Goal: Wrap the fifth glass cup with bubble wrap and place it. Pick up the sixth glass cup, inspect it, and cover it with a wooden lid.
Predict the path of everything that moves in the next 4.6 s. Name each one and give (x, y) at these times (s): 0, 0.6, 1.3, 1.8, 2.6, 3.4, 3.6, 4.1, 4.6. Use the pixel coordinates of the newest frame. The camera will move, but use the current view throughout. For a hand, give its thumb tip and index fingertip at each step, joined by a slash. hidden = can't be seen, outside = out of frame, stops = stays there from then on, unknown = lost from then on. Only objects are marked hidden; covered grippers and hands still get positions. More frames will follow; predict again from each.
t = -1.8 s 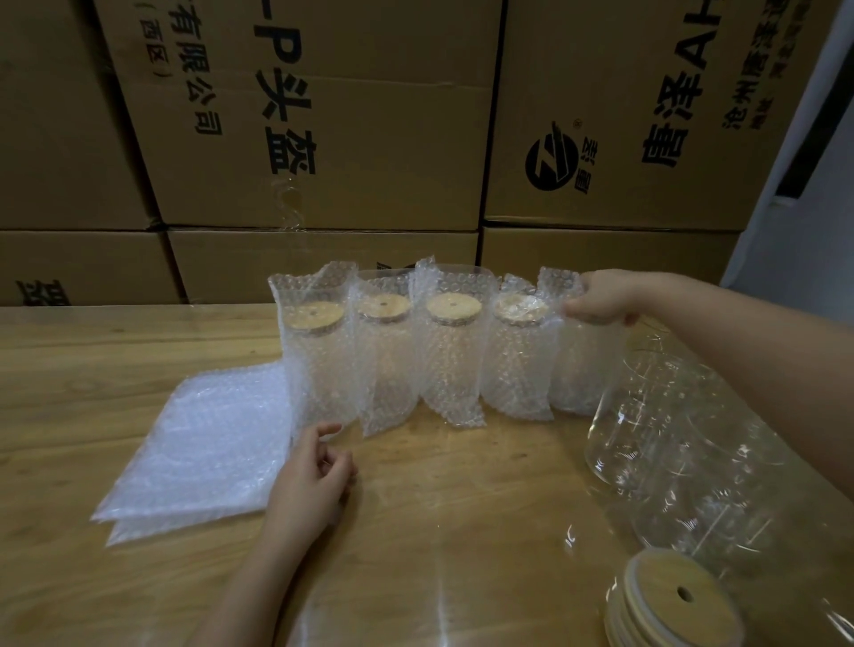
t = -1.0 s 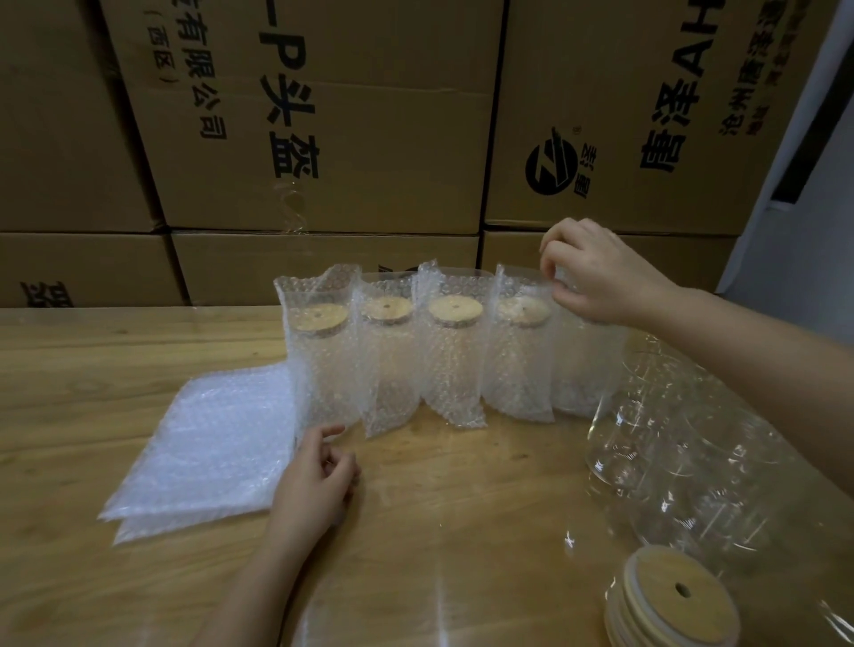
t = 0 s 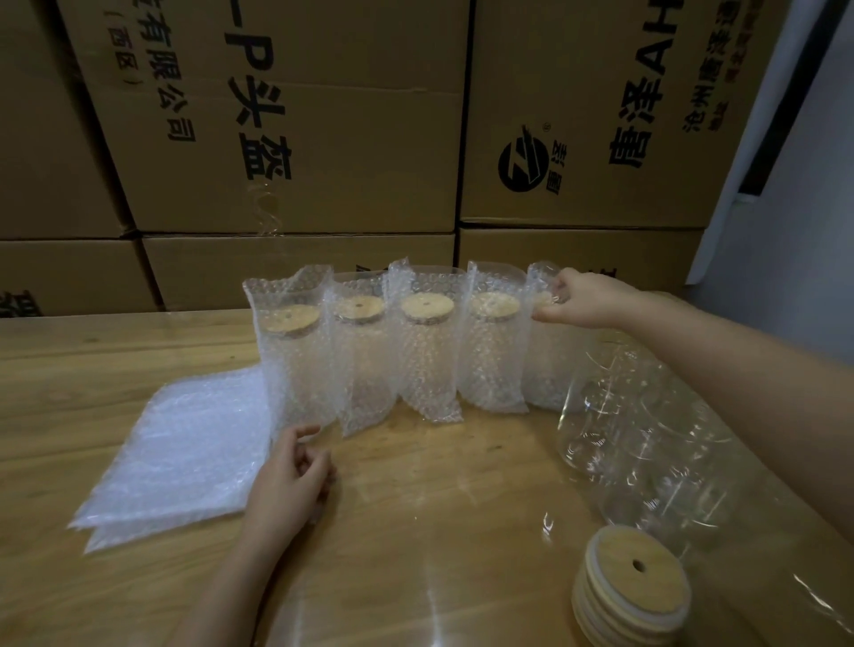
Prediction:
clear glass cup: (592, 408) (593, 412) (443, 386) (391, 456) (380, 451) (372, 447) (379, 447) (380, 476) (370, 461)
left hand: (322, 454)/(324, 431) (316, 458)/(318, 435) (324, 437)/(356, 434) (348, 435)/(335, 429) (318, 435)/(334, 430) (355, 456)/(310, 412) (376, 465)/(319, 409) (356, 474)/(343, 423) (303, 446)/(313, 418)
right hand: (527, 311)/(554, 284) (584, 394)/(597, 344) (446, 385)/(471, 309) (428, 444)/(445, 407) (447, 437)/(427, 415) (433, 440)/(428, 409) (432, 438)/(444, 404) (453, 431)/(422, 431) (448, 424)/(413, 412)

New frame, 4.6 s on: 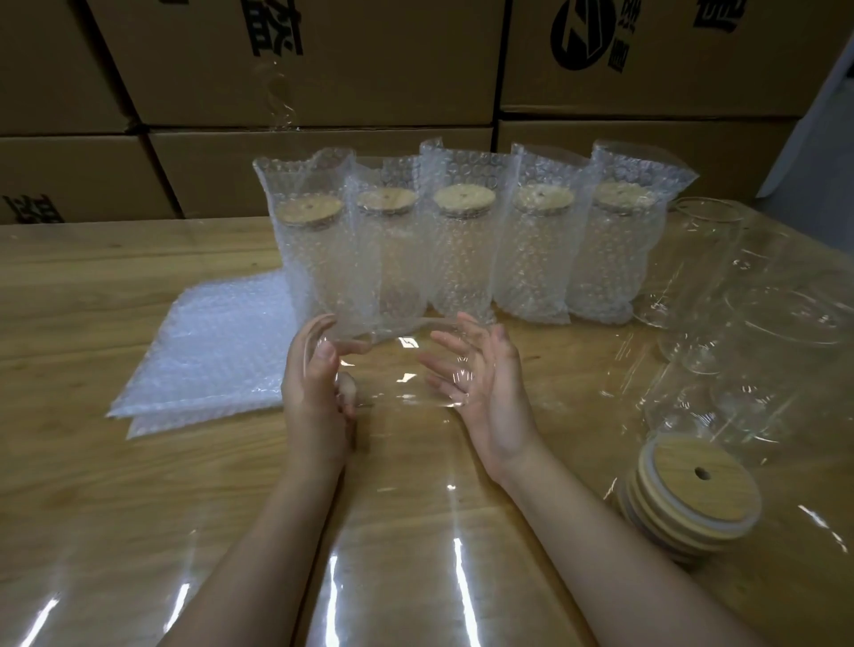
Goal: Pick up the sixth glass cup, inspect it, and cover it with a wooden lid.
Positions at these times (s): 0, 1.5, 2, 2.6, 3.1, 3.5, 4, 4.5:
clear glass cup: (400, 363) (407, 378) (395, 366) (403, 360) (424, 354) (417, 349) (419, 360) (433, 343)
left hand: (329, 340)/(338, 314) (335, 343)/(354, 323) (292, 330)/(332, 325) (303, 331)/(326, 305) (343, 338)/(342, 306) (323, 330)/(357, 318) (346, 339)/(343, 313) (355, 337)/(374, 325)
right hand: (488, 323)/(447, 313) (503, 333)/(470, 327) (493, 336)/(436, 336) (456, 353)/(475, 355) (432, 345)/(486, 319) (462, 337)/(484, 318) (428, 359)/(474, 317) (468, 336)/(495, 318)

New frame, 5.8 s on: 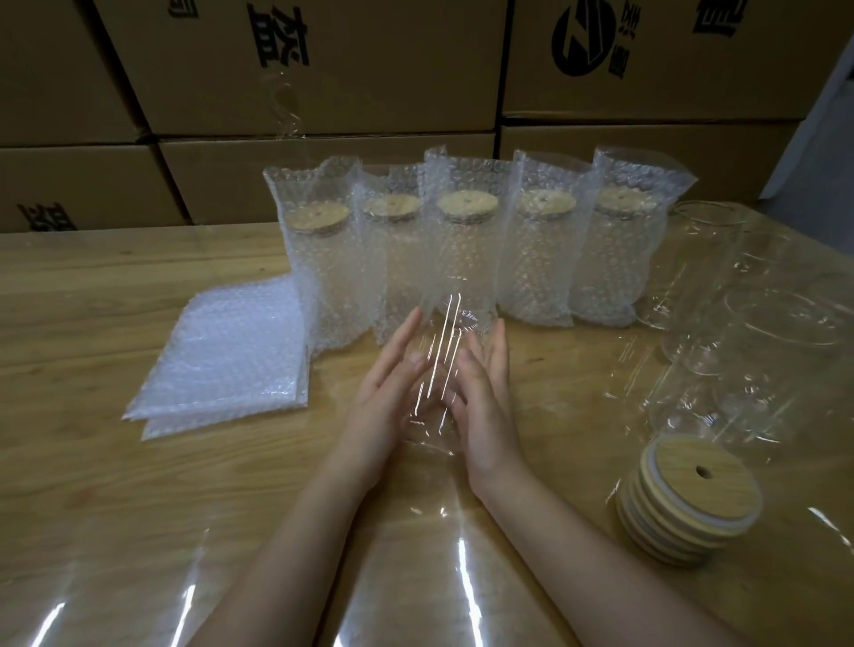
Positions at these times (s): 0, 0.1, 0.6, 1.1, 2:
clear glass cup: (442, 374) (442, 374) (441, 363) (412, 385) (428, 394)
left hand: (433, 356)/(430, 307) (427, 355)/(433, 307) (477, 396)/(498, 356) (407, 330)/(384, 296) (449, 365)/(417, 311)
right hand: (453, 351)/(491, 309) (455, 351)/(499, 306) (472, 330)/(454, 306) (415, 375)/(451, 303) (493, 324)/(440, 304)

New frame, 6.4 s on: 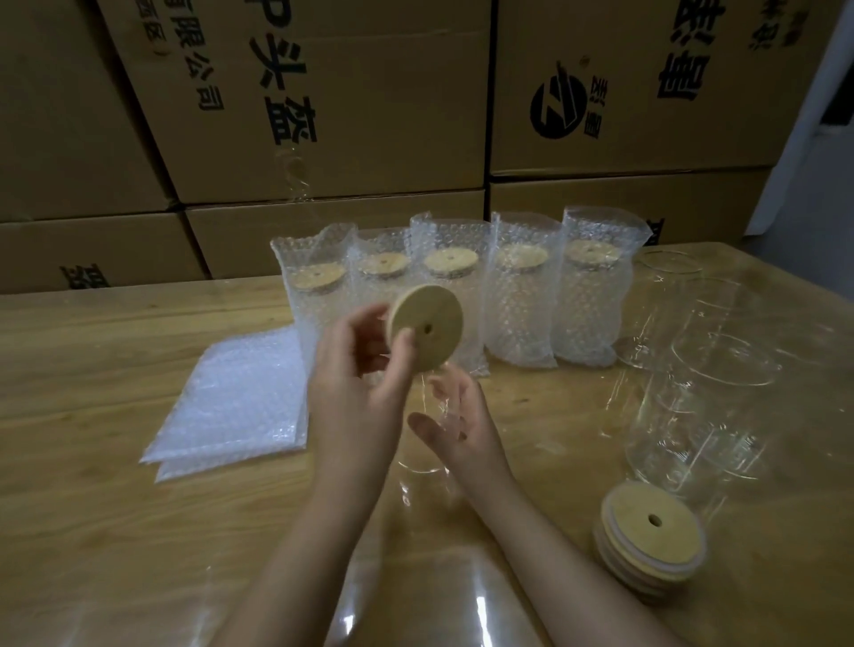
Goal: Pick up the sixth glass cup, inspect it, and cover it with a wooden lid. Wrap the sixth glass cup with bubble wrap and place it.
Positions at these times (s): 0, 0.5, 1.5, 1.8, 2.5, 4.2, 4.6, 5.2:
clear glass cup: (427, 411) (418, 407) (424, 413) (422, 413) (418, 409) (379, 409) stops
round wooden lid: (426, 328) (409, 333) (420, 342) (416, 341) stops
bubble wrap bag: (237, 395) (237, 395) (237, 395) (237, 395) (237, 395) (264, 322) (330, 334) (254, 286)
left hand: (412, 332)/(400, 311) (386, 326)/(391, 289) (452, 348)/(414, 302) (389, 367)/(409, 349) (284, 390)/(278, 389) (104, 264)/(139, 256) (246, 307)/(261, 314) unknown
right hand: (397, 418)/(433, 358) (403, 422)/(432, 369) (402, 426)/(429, 372) (422, 402)/(432, 364) (456, 382)/(428, 363) (364, 313)/(347, 332) (397, 313)/(415, 319) (413, 288)/(398, 278)

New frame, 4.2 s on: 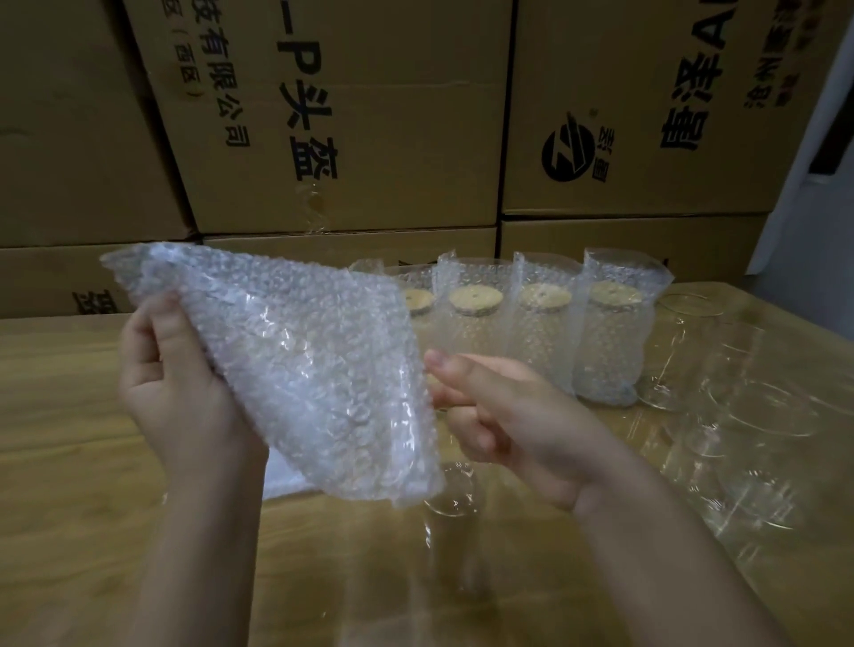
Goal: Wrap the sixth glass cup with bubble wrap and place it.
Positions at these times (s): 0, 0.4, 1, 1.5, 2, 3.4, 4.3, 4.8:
bubble wrap bag: (314, 363) (372, 375) (310, 329) (403, 384) (413, 401) (383, 378) (358, 353) (412, 367)
left hand: (161, 303)/(188, 293) (283, 343)/(295, 350) unknown
right hand: (428, 360)/(401, 376) (445, 356)/(460, 361) (461, 332)/(449, 323) (450, 353)/(453, 336) (410, 361)/(411, 353) (455, 360)/(448, 320) unknown

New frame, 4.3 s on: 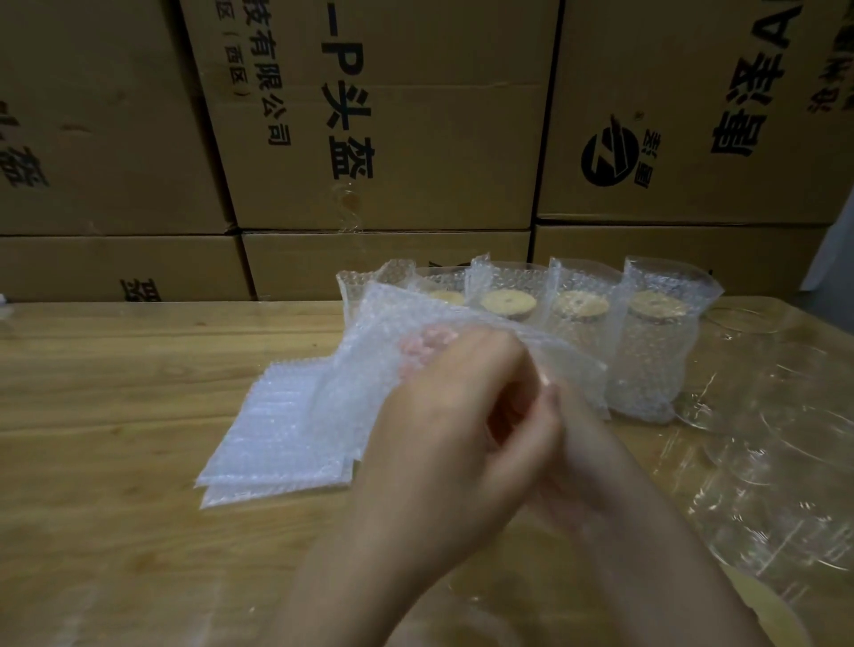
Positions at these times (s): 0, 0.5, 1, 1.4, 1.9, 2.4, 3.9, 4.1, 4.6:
clear glass cup: (489, 468) (489, 468) (489, 468) (489, 468) (484, 464) (529, 347) (496, 400) (463, 440) (456, 464)
round wooden lid: (484, 385) (484, 385) (484, 385) (484, 385) (487, 387) (571, 313) (527, 304) (465, 357) (457, 390)
bubble wrap bag: (394, 354) (450, 371) (500, 387) (405, 414) (407, 428) (410, 427) (471, 435) (456, 452) (455, 460)

